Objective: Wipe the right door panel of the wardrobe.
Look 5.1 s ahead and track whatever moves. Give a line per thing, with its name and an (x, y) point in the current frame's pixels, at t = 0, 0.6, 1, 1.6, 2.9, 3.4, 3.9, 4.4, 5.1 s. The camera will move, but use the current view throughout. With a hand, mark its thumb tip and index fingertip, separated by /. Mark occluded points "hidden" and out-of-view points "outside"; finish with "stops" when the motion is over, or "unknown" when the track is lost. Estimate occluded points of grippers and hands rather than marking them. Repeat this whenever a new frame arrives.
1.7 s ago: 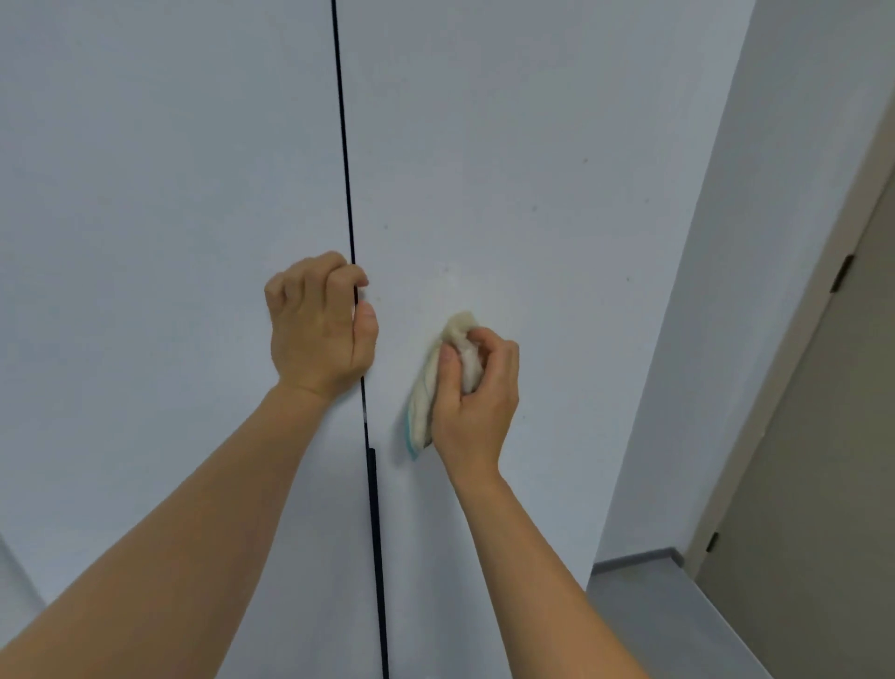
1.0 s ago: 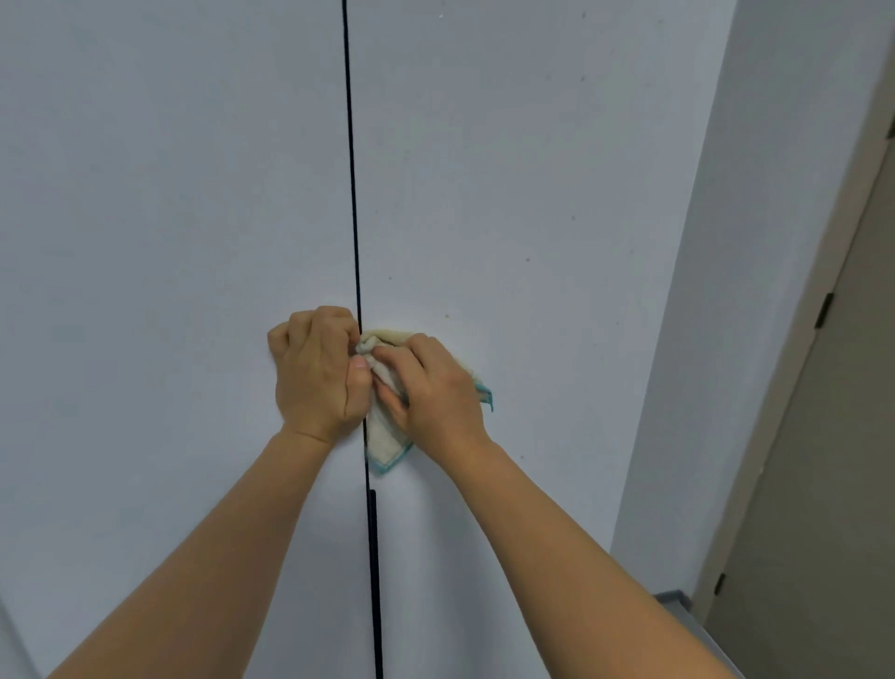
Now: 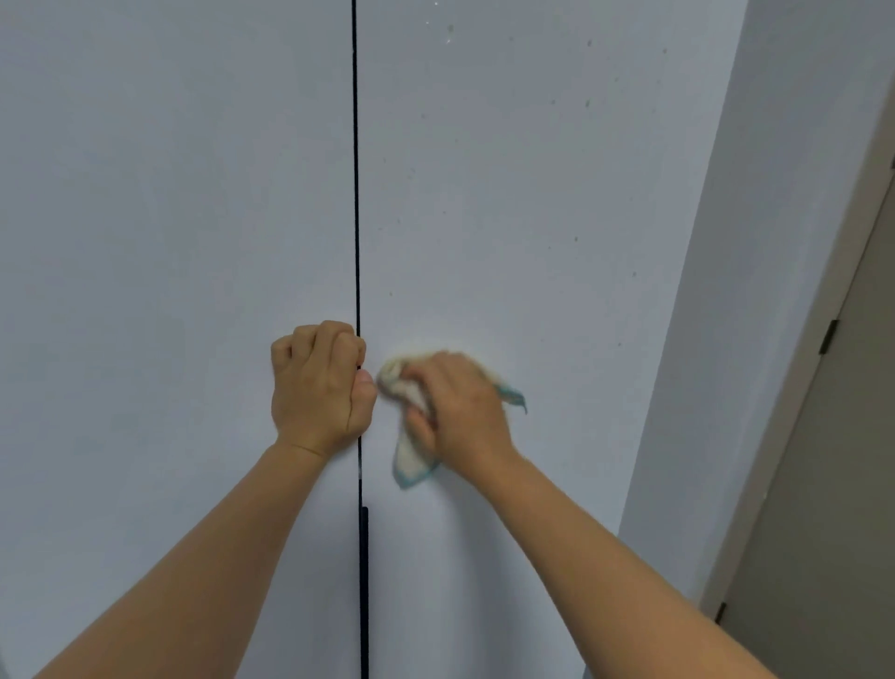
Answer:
cream rag with blue trim: (428, 402) (482, 388) (576, 315) (561, 369) (470, 490) (470, 541) (498, 553) (451, 583) (564, 517)
left hand: (352, 368)/(347, 360) (375, 376)/(371, 360) (376, 374)/(368, 364) (380, 374)/(367, 363) (449, 392)/(452, 366) (423, 413)/(425, 399) (389, 471)/(383, 468) (388, 476)/(380, 469) (466, 462)/(460, 448)
right hand: (414, 395)/(413, 369) (469, 375)/(470, 352) (585, 295)/(594, 278) (562, 353)/(569, 340) (466, 480)/(457, 467) (461, 539)/(446, 523) (490, 545)/(483, 524) (448, 579)/(434, 566) (569, 497)/(574, 482)

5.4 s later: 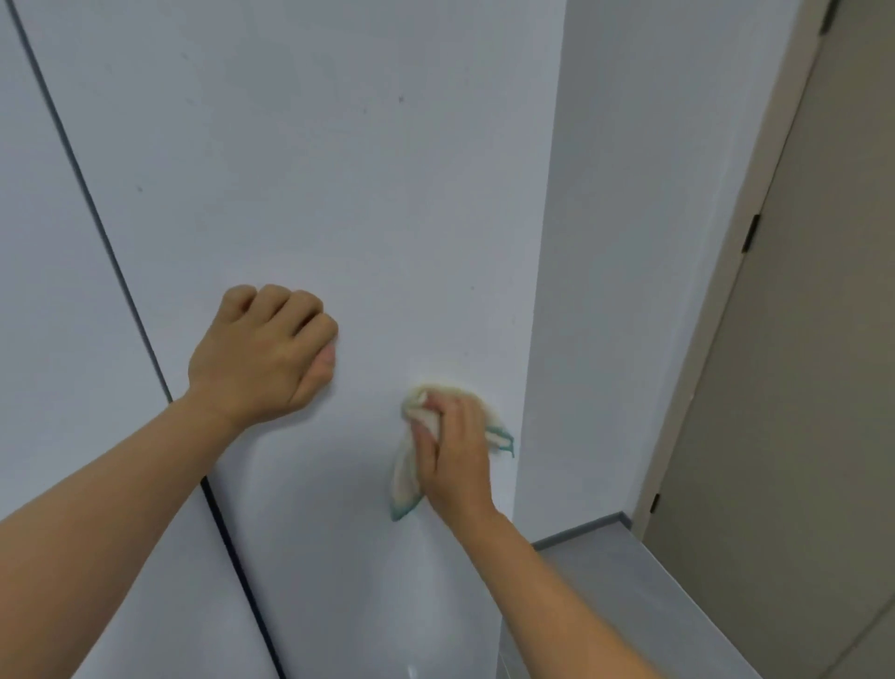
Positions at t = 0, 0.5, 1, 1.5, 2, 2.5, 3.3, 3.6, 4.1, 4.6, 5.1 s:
cream rag with blue trim: (434, 435) (434, 387) (432, 348) (434, 337) (449, 302) (447, 309) (478, 224) outside outside outside outside
left hand: (322, 335)/(307, 326) (321, 336)/(305, 326) (320, 336)/(306, 327) (318, 334)/(307, 327) (441, 356)/(433, 286) (455, 347)/(465, 282) (452, 245)/(518, 197) outside outside outside outside
right hand: (423, 416)/(429, 398) (424, 371)/(427, 353) (415, 336)/(417, 315) (431, 333)/(432, 301) (449, 277)/(443, 276) (575, 188)/(555, 219) (562, 91)/(518, 103) (562, 84)/(525, 108) (568, 76)/(531, 87) (559, 81)/(535, 84) outside

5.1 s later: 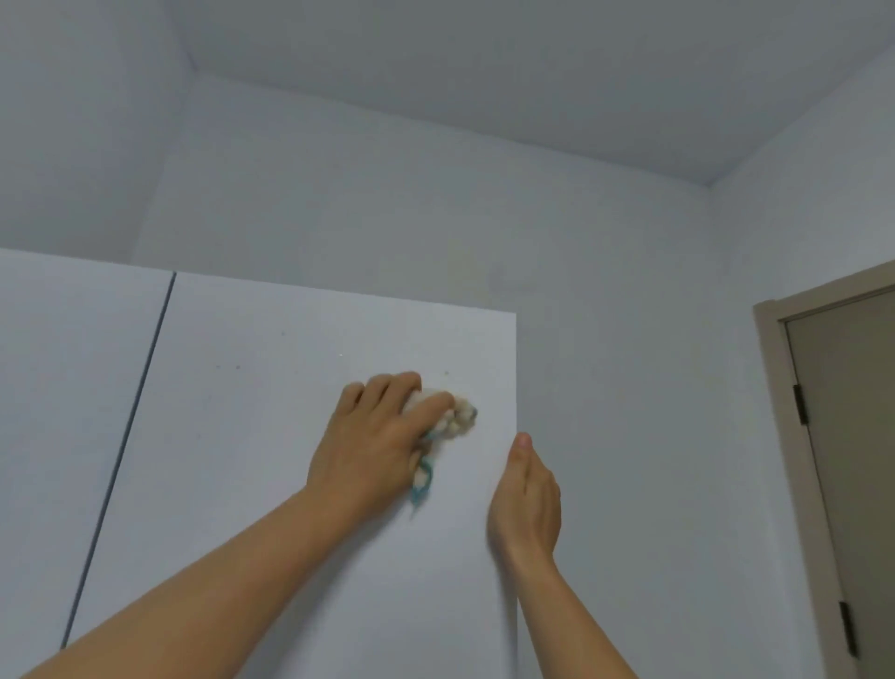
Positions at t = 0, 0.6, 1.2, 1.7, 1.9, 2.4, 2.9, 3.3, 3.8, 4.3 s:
cream rag with blue trim: (431, 427) (431, 365) (453, 411) (464, 627) outside (373, 472) (338, 504) (342, 409) (340, 332) (256, 364)
left hand: (414, 450)/(444, 404) (417, 378)/(437, 342) (430, 438)/(458, 395) outside/(486, 624) outside (357, 504)/(376, 451) (318, 525)/(348, 475) (324, 441)/(355, 390) (321, 348)/(344, 308) (230, 391)/(260, 343)
right hand: (531, 441)/(516, 434) (527, 444)/(507, 439) (538, 442)/(502, 445) (608, 541)/(542, 524) (559, 568)/(531, 554) (429, 484)/(435, 432) (418, 484)/(426, 432) (412, 490)/(419, 438) (412, 489)/(415, 438) (331, 445)/(338, 398)

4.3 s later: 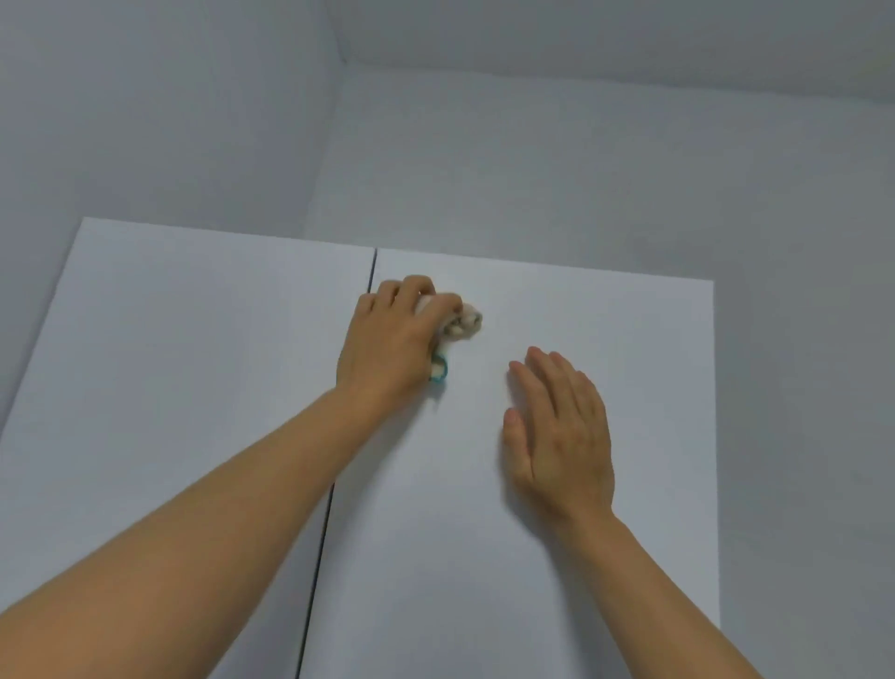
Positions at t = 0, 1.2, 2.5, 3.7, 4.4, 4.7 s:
cream rag with blue trim: (446, 329) (379, 487) (340, 675) outside outside outside
left hand: (424, 353)/(450, 310) (376, 508)/(397, 470) outside/(349, 650) outside outside outside
right hand: (521, 408)/(522, 363) (510, 430)/(519, 379) (493, 453)/(504, 400) outside outside outside

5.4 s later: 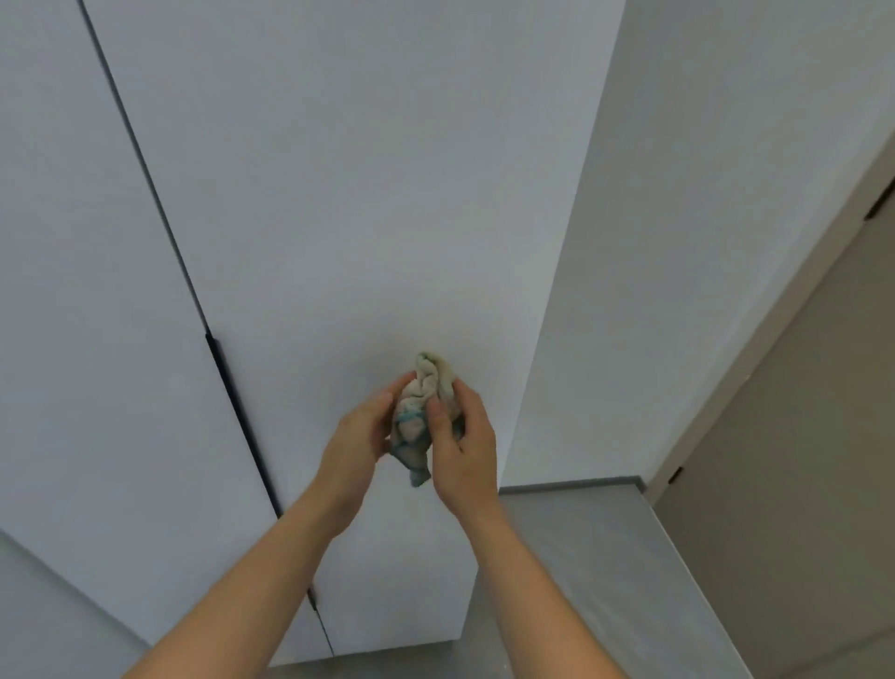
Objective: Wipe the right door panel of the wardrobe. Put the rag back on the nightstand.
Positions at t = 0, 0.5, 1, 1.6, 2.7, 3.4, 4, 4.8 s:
cream rag with blue trim: (422, 416) (479, 268) (304, 252) (230, 344) (265, 558) outside hidden outside
left hand: (393, 390)/(425, 372) (188, 356)/(151, 286) (171, 377)/(147, 288) (138, 372)/(70, 286) (99, 438)/(71, 366) outside unknown
right hand: (435, 396)/(436, 375) (485, 289)/(475, 257) (321, 282)/(295, 247) (220, 363)/(215, 331) (258, 550)/(265, 521) outside unknown

